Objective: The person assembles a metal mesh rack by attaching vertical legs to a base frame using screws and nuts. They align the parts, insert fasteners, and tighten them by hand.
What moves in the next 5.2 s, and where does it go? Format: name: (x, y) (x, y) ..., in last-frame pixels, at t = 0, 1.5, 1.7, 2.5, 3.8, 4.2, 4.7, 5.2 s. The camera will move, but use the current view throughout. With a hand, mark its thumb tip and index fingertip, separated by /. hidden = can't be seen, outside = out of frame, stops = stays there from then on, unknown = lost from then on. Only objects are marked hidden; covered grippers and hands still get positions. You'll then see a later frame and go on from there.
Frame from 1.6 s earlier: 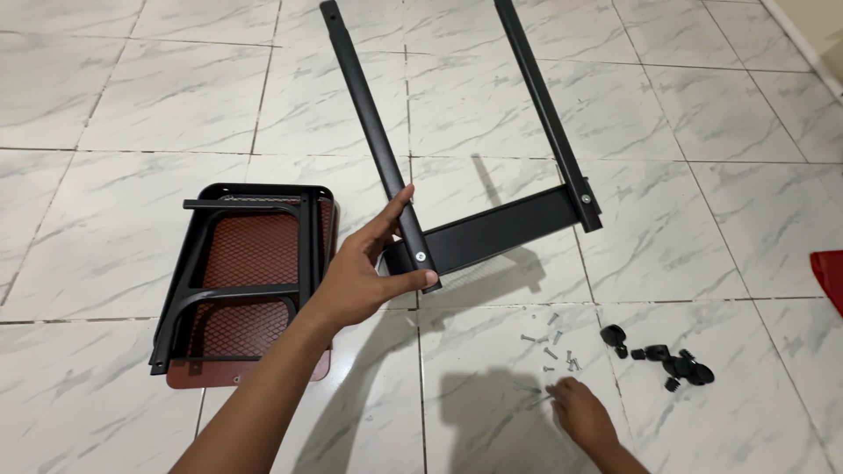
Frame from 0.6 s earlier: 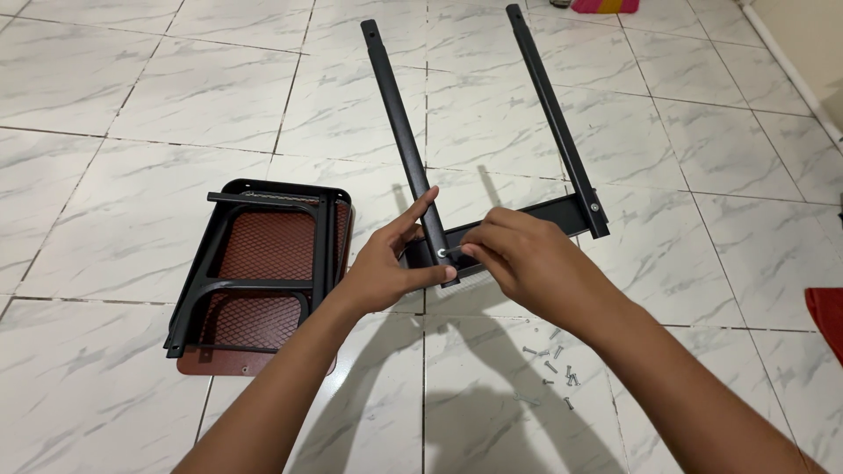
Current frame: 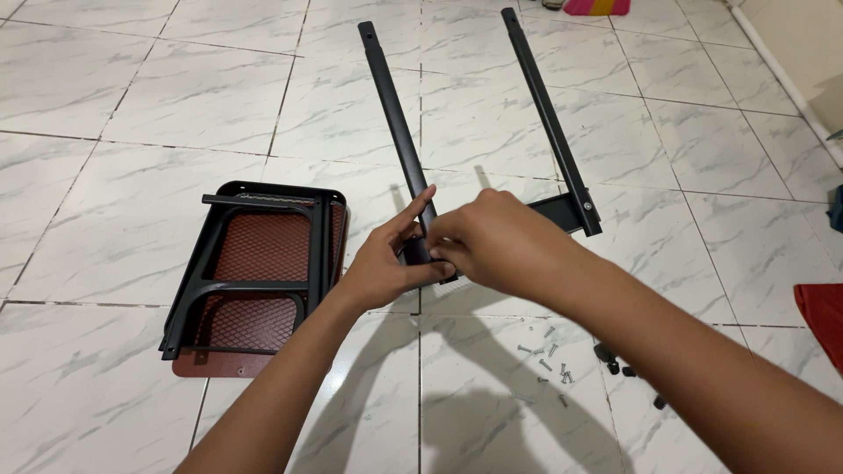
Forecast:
black mesh tray with two attached legs: (551, 215) (541, 192) (547, 193) (464, 257) (463, 264) (464, 261) (463, 260) (473, 253)
small silver Allen key: (433, 249) (439, 243) (438, 243) (432, 232) (432, 235) (436, 231) stops
left hand: (447, 273)/(434, 186) (442, 269)/(431, 185) (441, 270)/(432, 185) (445, 267)/(433, 184) (436, 264)/(431, 183) (437, 264)/(431, 182) (438, 257)/(428, 177) (441, 255)/(429, 175)
right hand: (447, 254)/(441, 251) (453, 251)/(435, 240) (447, 249)/(450, 236) (440, 225)/(457, 218) (431, 233)/(445, 226) (447, 238)/(425, 219) (437, 216)/(464, 229) (457, 236)/(440, 225)

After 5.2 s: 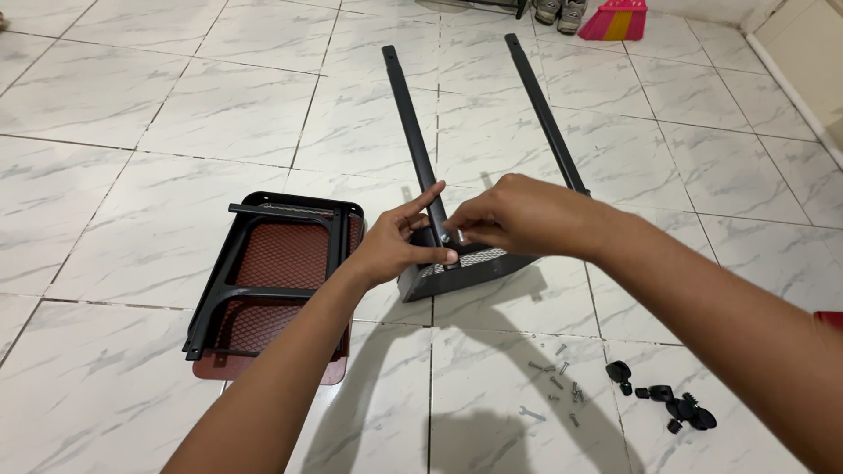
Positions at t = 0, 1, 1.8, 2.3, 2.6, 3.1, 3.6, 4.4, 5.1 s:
black mesh tray with two attached legs: (485, 259) (495, 250) (493, 258) (491, 260) (489, 258) (515, 228) (504, 223) (510, 228) (524, 255)
small silver Allen key: (450, 236) (453, 227) (451, 231) (445, 229) (449, 233) (471, 259) hidden hidden (531, 371)
left hand: (453, 260)/(444, 184) (457, 259)/(448, 184) (450, 259)/(447, 184) (451, 259)/(452, 188) (454, 259)/(453, 185) (449, 260)/(448, 185) (450, 252)/(449, 180) (454, 256)/(452, 181) (463, 281)/(463, 196)
right hand: (469, 241)/(453, 231) (467, 230)/(476, 211) (462, 244)/(453, 230) (444, 218)/(449, 216) (461, 242)/(453, 231) (461, 287)/(471, 278) (367, 343)/(356, 328) (414, 359)/(408, 357) (534, 371)/(531, 369)

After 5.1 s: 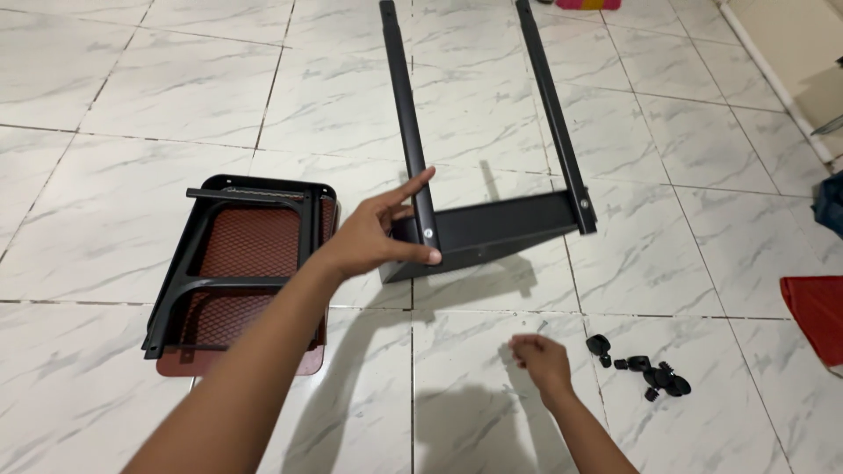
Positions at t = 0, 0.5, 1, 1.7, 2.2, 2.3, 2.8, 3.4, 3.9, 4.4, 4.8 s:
black mesh tray with two attached legs: (501, 228) (486, 283) (485, 277) (486, 274) (485, 278) (491, 276) (485, 277) (482, 270) (486, 269) (484, 267) (481, 260)
small silver Allen key: (511, 344) hidden hidden hidden hidden hidden hidden (523, 370) (546, 334) (585, 267) (578, 262)
left hand: (438, 258)/(434, 168) (414, 219)/(404, 244) (416, 224)/(397, 252) (415, 220)/(413, 241) (559, 305)/(527, 246) (566, 300)/(537, 276) (555, 296)/(538, 284) (555, 285)/(538, 271) (560, 281)/(539, 270) (559, 279)/(534, 263) (560, 279)/(547, 262)
right hand: (515, 343)/(511, 341) (597, 289)/(580, 282) (586, 242)/(567, 271) (582, 234)/(573, 264) (575, 235)/(566, 263) (575, 239)/(561, 260) (593, 261)/(583, 258) (524, 386)/(520, 373) (546, 339)/(547, 337) (594, 273)/(595, 270) (586, 271)/(585, 266)

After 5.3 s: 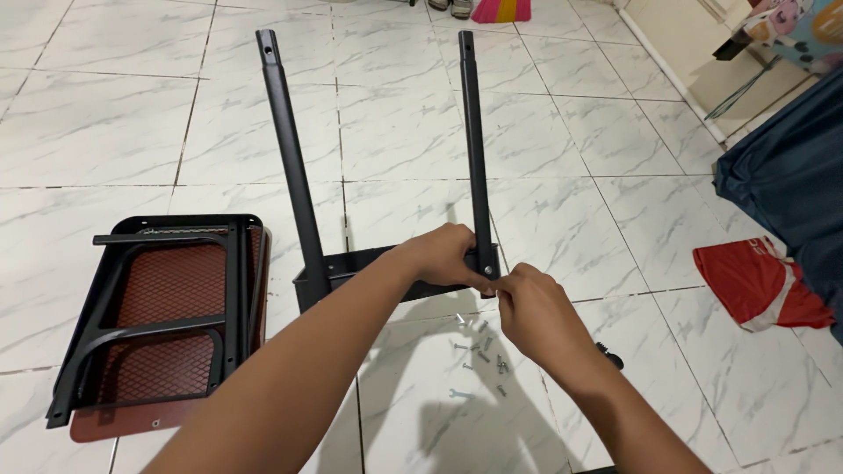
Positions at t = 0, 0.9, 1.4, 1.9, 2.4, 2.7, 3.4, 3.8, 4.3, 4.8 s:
black mesh tray with two attached legs: (375, 263) (364, 268) (364, 269) (359, 269) (360, 272) (375, 273) (377, 274) (384, 273) (385, 275) (384, 281)
small silver Allen key: (460, 320) hidden hidden (475, 286) (473, 279) (481, 285) (480, 291) (490, 303) (480, 317) (476, 328)
left hand: (487, 297)/(478, 280) (473, 304)/(462, 282) (465, 308)/(456, 288) (468, 304)/(458, 285) (469, 303)/(460, 282) (469, 304)/(463, 283) (478, 313)/(471, 292) (472, 316)/(464, 292) (469, 325)/(462, 303) (465, 336)/(463, 311)
right hand: (500, 288)/(490, 290) outside/(328, 473) (480, 347)/(464, 349) (486, 293)/(482, 284) (485, 290)/(484, 283) (491, 288)/(489, 280) (484, 302)/(490, 291) (507, 300)/(487, 314) (492, 314)/(478, 339) (488, 328)/(460, 347)

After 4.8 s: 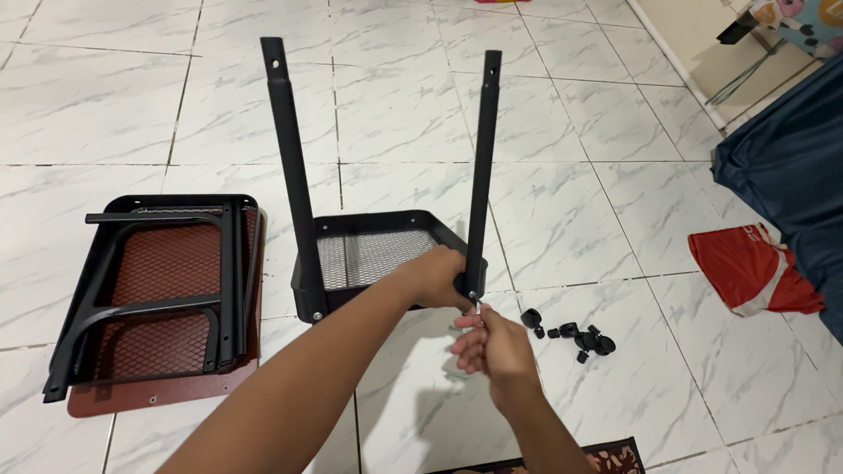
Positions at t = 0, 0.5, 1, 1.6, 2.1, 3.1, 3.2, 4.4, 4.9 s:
black mesh tray with two attached legs: (385, 261) (371, 272) (364, 298) (368, 298) (369, 301) (366, 303) (367, 305) (428, 284) (397, 301)
small silver Allen key: (477, 307) (487, 346) (525, 381) (538, 377) (527, 373) stops
left hand: (465, 315)/(463, 291) (442, 348)/(438, 325) (421, 396)/(418, 382) (415, 407)/(422, 365) (299, 399)/(278, 393) (335, 429)/(312, 432) (353, 410)/(330, 422) (349, 340)/(351, 349) (285, 286)/(298, 296)
right hand: (488, 308)/(459, 326) (491, 355)/(468, 371) (528, 390)/(525, 391) (535, 384)/(550, 388) (424, 398)/(429, 382) (452, 331)/(458, 330) (432, 319)/(448, 326) (382, 349)/(377, 349) (546, 361)/(505, 355)

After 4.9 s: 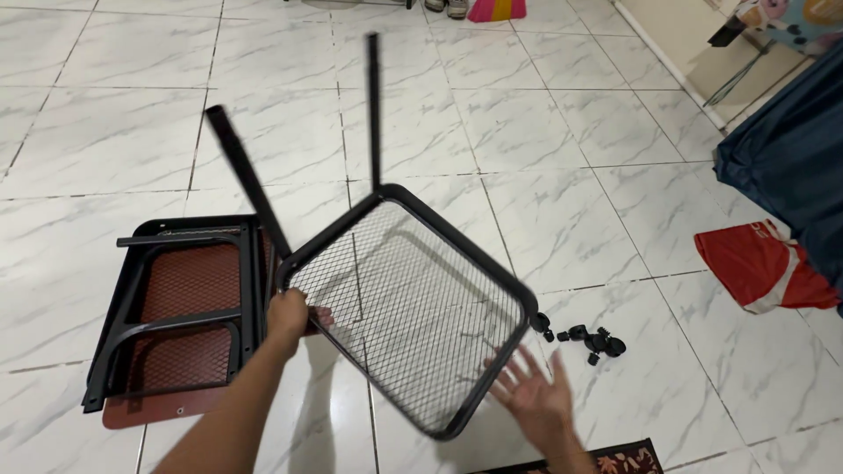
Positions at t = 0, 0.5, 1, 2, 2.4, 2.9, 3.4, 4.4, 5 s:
black mesh tray with two attached legs: (406, 305) (420, 316) (418, 351) (418, 336) (415, 330) (403, 313) (393, 292) (391, 297) (377, 295)
black metal leg tube: (248, 292) (248, 292) (248, 292) (248, 292) (248, 292) (248, 292) (248, 292) (194, 161) (475, 169)
left hand: (300, 294)/(313, 303) (324, 266)/(305, 261) (400, 465)/(382, 402) (383, 395)/(372, 348) (380, 377)/(365, 330) (329, 367)/(314, 306) (194, 366)/(182, 358) (249, 257)/(233, 259) (487, 272)/(468, 258)
right hand: (552, 357)/(513, 353) (510, 369)/(507, 353) (496, 355)/(480, 364) (485, 314)/(467, 323) (446, 351)/(497, 275) (474, 328)/(481, 284) (465, 307)/(474, 264) (465, 317)/(469, 267) (464, 314)/(478, 272)

